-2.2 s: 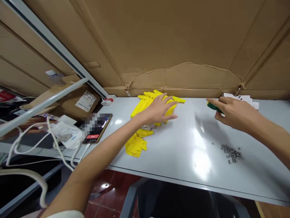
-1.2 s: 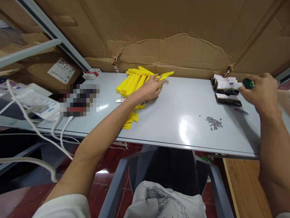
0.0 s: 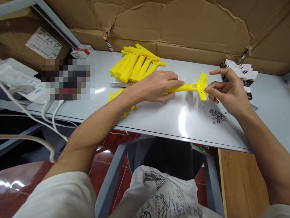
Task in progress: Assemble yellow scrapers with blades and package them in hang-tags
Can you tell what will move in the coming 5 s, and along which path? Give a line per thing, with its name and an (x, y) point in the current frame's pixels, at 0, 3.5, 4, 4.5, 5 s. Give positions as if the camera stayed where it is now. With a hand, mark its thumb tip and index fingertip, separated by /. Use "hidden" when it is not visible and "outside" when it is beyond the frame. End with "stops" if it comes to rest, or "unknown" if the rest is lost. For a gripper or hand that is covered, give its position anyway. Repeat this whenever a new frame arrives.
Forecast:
yellow scraper handle: (187, 88) (179, 97) stops

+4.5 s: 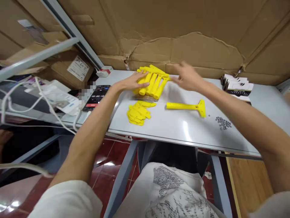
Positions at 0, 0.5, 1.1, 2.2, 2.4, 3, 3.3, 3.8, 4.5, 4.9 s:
yellow scraper handle: (187, 107) (187, 107) (187, 107) (187, 107) (187, 107) (187, 107) (187, 107) (184, 107) (185, 98) (186, 97)
metal scraper blade: hidden hidden hidden (184, 98) (187, 102) (194, 97) (193, 99) (208, 93) (205, 95) (207, 94)
left hand: (151, 83)/(148, 71) (151, 74)/(150, 68) (134, 61)/(138, 65) (184, 101)/(184, 95) (185, 103)/(181, 104) (188, 107)/(184, 108) (187, 110)/(182, 109) (177, 107)/(180, 103) (176, 101)/(181, 97) (176, 99)/(181, 96)

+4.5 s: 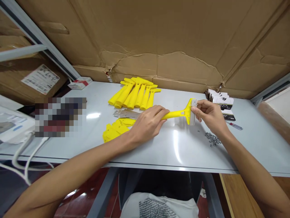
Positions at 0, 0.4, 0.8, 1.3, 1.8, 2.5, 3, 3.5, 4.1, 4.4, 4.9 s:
yellow scraper handle: (173, 114) (175, 114) (167, 119) (144, 91) (142, 90) (157, 113) (158, 114) (159, 114) (157, 115) (157, 115) (160, 117)
metal scraper blade: (193, 112) (195, 111) (190, 116) (160, 80) (157, 84) (177, 113) (178, 112) (179, 113) (176, 114) (177, 114) (179, 117)
yellow blade cover plate: hidden hidden hidden hidden (132, 131) (208, 101) (195, 110) (191, 123) (188, 120) (187, 120) (184, 115)
left hand: (164, 118)/(169, 114) (164, 117)/(169, 113) (167, 121)/(181, 116) (143, 96)/(162, 86) (139, 94)/(153, 86) (154, 116)/(174, 114) (155, 116)/(175, 114) (157, 116)/(175, 115) (157, 117)/(175, 115) (157, 116)/(174, 115) (161, 119)/(176, 118)
right hand: (189, 109)/(194, 108) (192, 107)/(194, 111) (187, 111)/(192, 118) (175, 117)/(172, 119) (144, 131)/(144, 135) (204, 102)/(210, 99) (198, 109)/(196, 104) (188, 113)/(189, 104) (186, 115)/(187, 113) (186, 114)/(186, 107) (183, 119)/(187, 114)

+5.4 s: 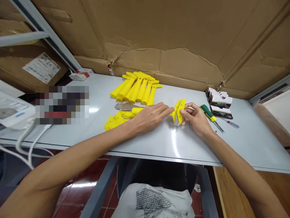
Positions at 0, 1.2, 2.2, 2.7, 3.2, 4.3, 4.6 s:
yellow scraper handle: (159, 113) (158, 113) (158, 112) (154, 106) (154, 109) (161, 114) (159, 116)
metal scraper blade: (178, 113) (179, 114) (178, 110) (173, 103) (173, 105) (179, 110) (181, 111)
yellow blade cover plate: (181, 111) (178, 117) (181, 133) (186, 113) (191, 116) (181, 114) (181, 115)
left hand: (165, 114)/(172, 111) (171, 122)/(176, 109) (172, 121)/(178, 108) (168, 116)/(171, 100) (167, 116)/(170, 103) (173, 123)/(175, 110) (173, 124)/(176, 111)
right hand: (179, 112)/(183, 109) (173, 116)/(174, 112) (174, 113)/(177, 118) (187, 114)/(188, 107) (191, 110)/(190, 101) (178, 118)/(183, 116) (178, 119)/(184, 112)

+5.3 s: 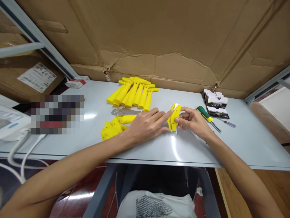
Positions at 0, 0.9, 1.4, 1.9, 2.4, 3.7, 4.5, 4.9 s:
metal scraper blade: (176, 117) (176, 117) (177, 119) (176, 118) (175, 117) (172, 111) (173, 114) (173, 114)
yellow blade cover plate: (175, 117) (174, 117) (173, 118) (171, 118) (170, 116) (167, 111) (168, 114) (168, 114)
left hand: (171, 127)/(171, 113) (165, 121)/(171, 113) (161, 120)/(172, 117) (167, 120)/(170, 110) (167, 119)/(170, 110) (165, 115)/(165, 103) (167, 117)/(167, 106) (168, 118)/(169, 106)
right hand: (173, 122)/(172, 114) (171, 121)/(170, 111) (169, 121)/(174, 121) (172, 118)/(174, 120) (173, 119)/(171, 118) (212, 121)/(212, 120) (205, 126)/(204, 129) (205, 124)/(205, 126)

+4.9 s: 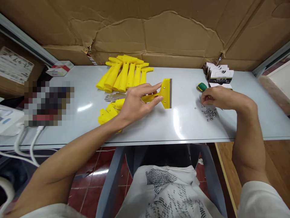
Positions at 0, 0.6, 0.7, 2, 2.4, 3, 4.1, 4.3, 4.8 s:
yellow scraper handle: (147, 98) (147, 98) (146, 99) (155, 106) (154, 105) (138, 108) (147, 129) stops
metal scraper blade: (171, 93) (171, 93) (170, 94) (181, 106) (180, 105) (160, 74) (177, 114) stops
yellow blade cover plate: (165, 93) (166, 93) (165, 94) (176, 105) (175, 104) (155, 77) (172, 114) stops
small metal screw: hidden hidden (198, 99) hidden hidden (197, 89) (170, 107) stops
left hand: (165, 97)/(166, 84) (165, 98)/(165, 84) (165, 98)/(165, 84) (172, 109)/(177, 95) (172, 107)/(176, 94) (159, 89)/(152, 77) (173, 118)/(167, 110) (175, 119)/(168, 111) (175, 120)/(167, 111)
right hand: (207, 103)/(206, 105) (203, 102)/(203, 104) (203, 100)/(202, 102) (170, 103)/(175, 102) (176, 97)/(178, 99) (197, 91)/(197, 91) (172, 110)/(172, 108) (172, 107)/(170, 106) (168, 108)/(169, 108)

